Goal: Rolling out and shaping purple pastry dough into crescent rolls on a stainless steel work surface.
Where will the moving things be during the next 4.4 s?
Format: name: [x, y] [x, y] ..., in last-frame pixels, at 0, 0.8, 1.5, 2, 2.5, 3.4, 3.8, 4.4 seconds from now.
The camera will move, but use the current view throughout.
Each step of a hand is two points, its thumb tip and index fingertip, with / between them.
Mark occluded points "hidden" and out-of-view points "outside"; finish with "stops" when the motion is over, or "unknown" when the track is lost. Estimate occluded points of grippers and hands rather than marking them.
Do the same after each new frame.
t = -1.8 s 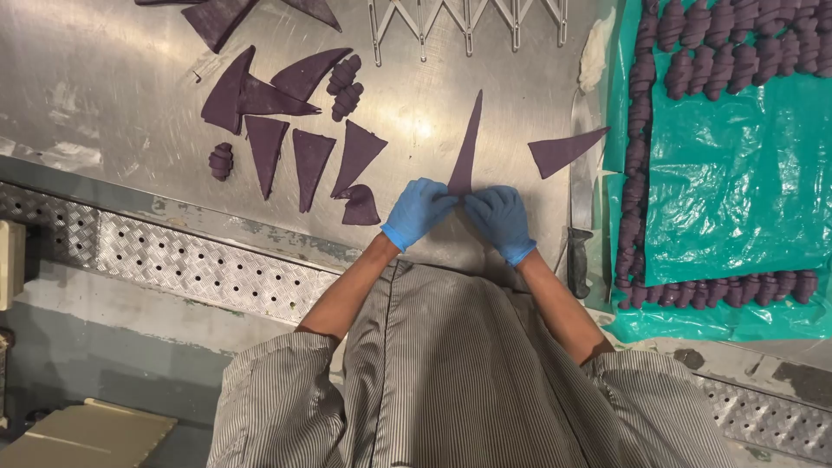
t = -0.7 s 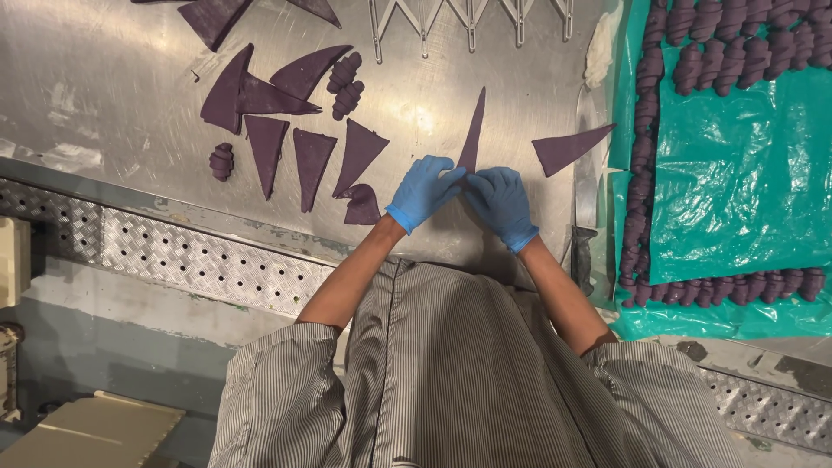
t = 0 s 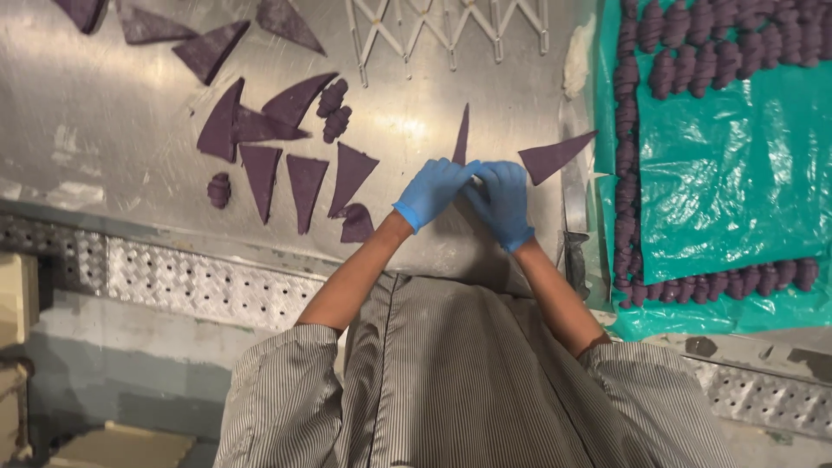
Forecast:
purple dough piece: [462, 156] [631, 237] outside outside outside outside outside [812, 247]
left hand: [460, 181]/[477, 164] [550, 235]/[562, 218] [679, 268]/[678, 247] [717, 269]/[714, 248] [714, 270]/[708, 244] [710, 268]/[704, 243] [708, 266]/[700, 240] [690, 225]/[662, 193]
right hand: [465, 186]/[472, 169] [573, 246]/[587, 197] [718, 283]/[727, 227] [771, 280]/[776, 230] [781, 281]/[776, 231] [764, 276]/[774, 228] [753, 271]/[766, 228] [736, 236]/[703, 218]

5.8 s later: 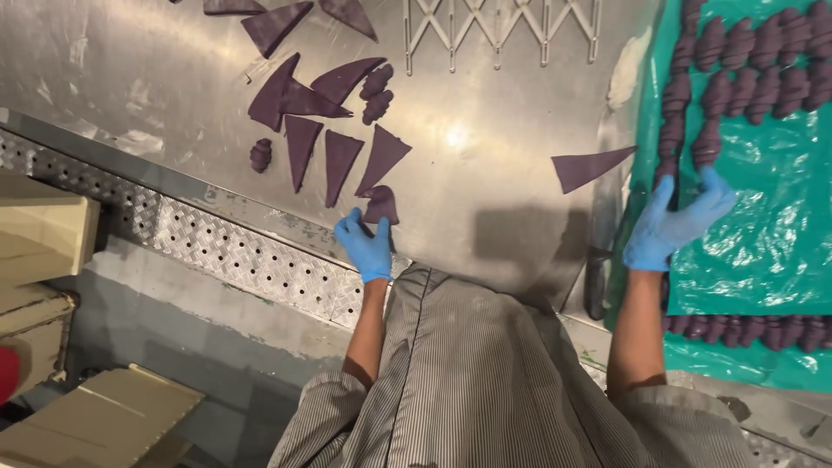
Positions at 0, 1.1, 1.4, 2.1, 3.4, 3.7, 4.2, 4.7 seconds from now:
purple dough piece: [380, 205] [467, 221] [458, 223] [456, 216] [466, 197] [467, 198] [466, 201] [461, 203]
left hand: [384, 219]/[359, 209] [466, 241]/[448, 201] [466, 243]/[443, 208] [463, 275]/[464, 240] [473, 271]/[476, 234] [433, 253]/[439, 242] [431, 230]/[443, 216] [443, 223]/[439, 218]
right hand: [662, 177]/[699, 172] [490, 185]/[474, 181] [476, 200]/[465, 197] [469, 197]/[461, 191] [501, 85]/[493, 87] [478, 217]/[490, 193] [471, 245]/[476, 231] [467, 235]/[474, 230]

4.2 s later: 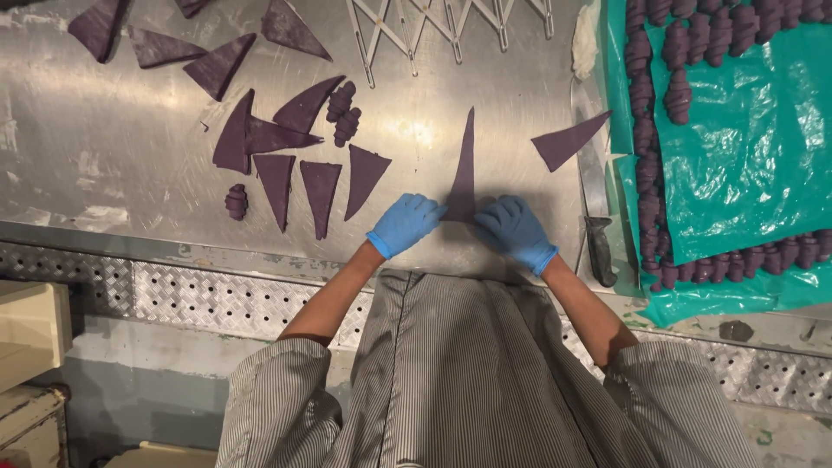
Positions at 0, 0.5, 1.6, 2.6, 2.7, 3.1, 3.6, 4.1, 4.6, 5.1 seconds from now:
purple dough piece: [463, 186] [459, 190] [459, 188] [462, 182] [461, 181] [462, 176] [463, 165] [468, 160] [556, 183] [623, 214]
left hand: [433, 223]/[442, 206] [444, 213]/[438, 209] [451, 222]/[446, 216] [451, 213]/[453, 198] [453, 214]/[453, 199] [455, 207]/[455, 191] [458, 198]/[457, 180] [475, 173]/[480, 147] [533, 185]/[547, 168] [592, 216]/[608, 203]
right hand: [476, 230]/[479, 215] [470, 220]/[476, 214] [461, 224]/[470, 215] [464, 217]/[466, 203] [465, 214]/[466, 200] [464, 208]/[466, 194] [466, 199]/[468, 181] [488, 183]/[504, 155] [552, 197]/[565, 153] [620, 235]/[645, 184]

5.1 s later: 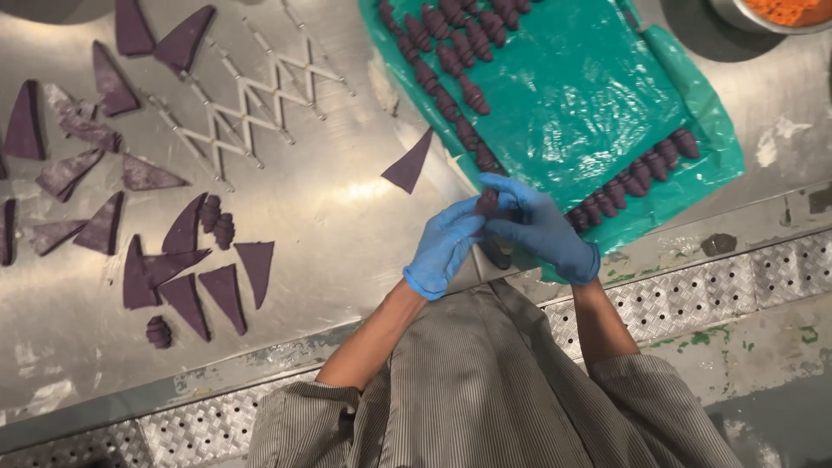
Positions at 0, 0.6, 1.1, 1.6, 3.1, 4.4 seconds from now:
purple dough piece: [489, 207] [551, 196] [559, 190] [563, 185] [486, 93] [445, 89]
purple dough piece: [408, 166] [408, 166] [408, 166] [408, 166] [408, 166] [356, 232]
left hand: [476, 218]/[487, 200] [536, 201]/[548, 186] [546, 200]/[554, 186] [549, 192]/[552, 176] [474, 138]/[464, 109] [379, 241]/[367, 220]
right hand: [489, 227]/[484, 177] [567, 207]/[565, 162] [577, 198]/[581, 155] [589, 188]/[594, 145] [482, 101]/[488, 107] [382, 205]/[366, 213]

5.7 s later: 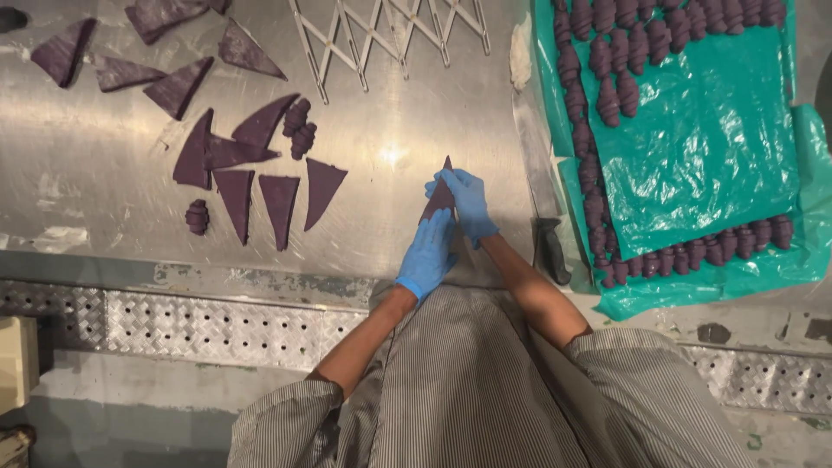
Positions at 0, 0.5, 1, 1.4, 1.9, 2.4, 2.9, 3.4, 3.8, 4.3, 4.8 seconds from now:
purple dough piece: [439, 198] [439, 179] [437, 181] [436, 187] [434, 190] [435, 189] [435, 191] [432, 185] [431, 192] [433, 187] [434, 182]
left hand: [456, 259]/[451, 224] [462, 255]/[453, 217] [462, 259]/[456, 221] [431, 258]/[434, 236] [416, 227]/[418, 204] [424, 216]/[418, 211] [429, 208]/[422, 190] [427, 225]/[426, 206] [428, 220]/[422, 215] [429, 206]/[424, 190] [429, 211]/[433, 200]
right hand: [445, 173]/[437, 176] [441, 113]/[434, 117] [434, 71]/[431, 83] [451, 170]/[456, 144] [451, 229]/[454, 212] [449, 221]/[453, 215] [446, 210]/[452, 210] [443, 222]/[448, 208] [438, 220]/[445, 213] [441, 211]/[446, 203] [443, 214]/[443, 199]

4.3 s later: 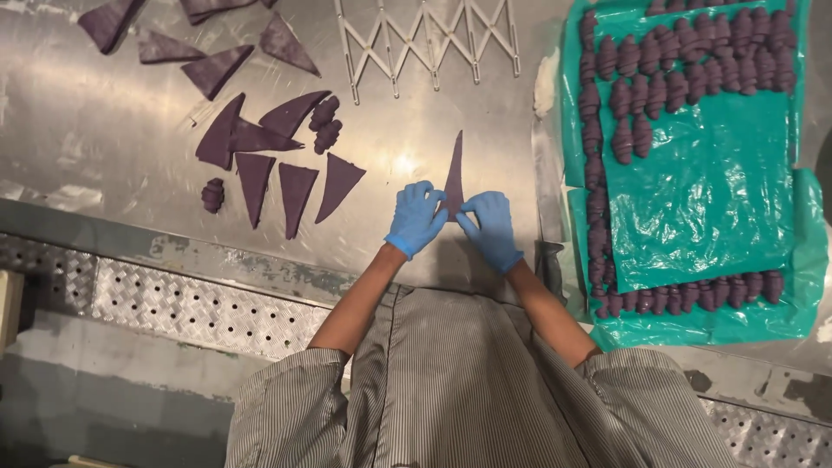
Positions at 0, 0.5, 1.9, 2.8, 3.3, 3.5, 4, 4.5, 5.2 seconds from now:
purple dough piece: [454, 192] [454, 189] [457, 187] [520, 214] [589, 248] [638, 259] [716, 271] [748, 265] [766, 262]
left hand: [445, 212]/[443, 196] [443, 217]/[450, 207] [455, 214]/[471, 193] [503, 214]/[516, 197] [560, 242]/[576, 230] [598, 262]/[613, 254] [678, 272]/[686, 254] [714, 263]/[714, 247] [728, 262]/[725, 240]
right hand: [458, 216]/[464, 209] [458, 221]/[460, 207] [457, 211]/[467, 202] [523, 220]/[526, 179] [585, 262]/[600, 212] [622, 274]/[649, 228] [705, 287]/[730, 236] [747, 274]/[746, 230] [764, 268]/[768, 225]

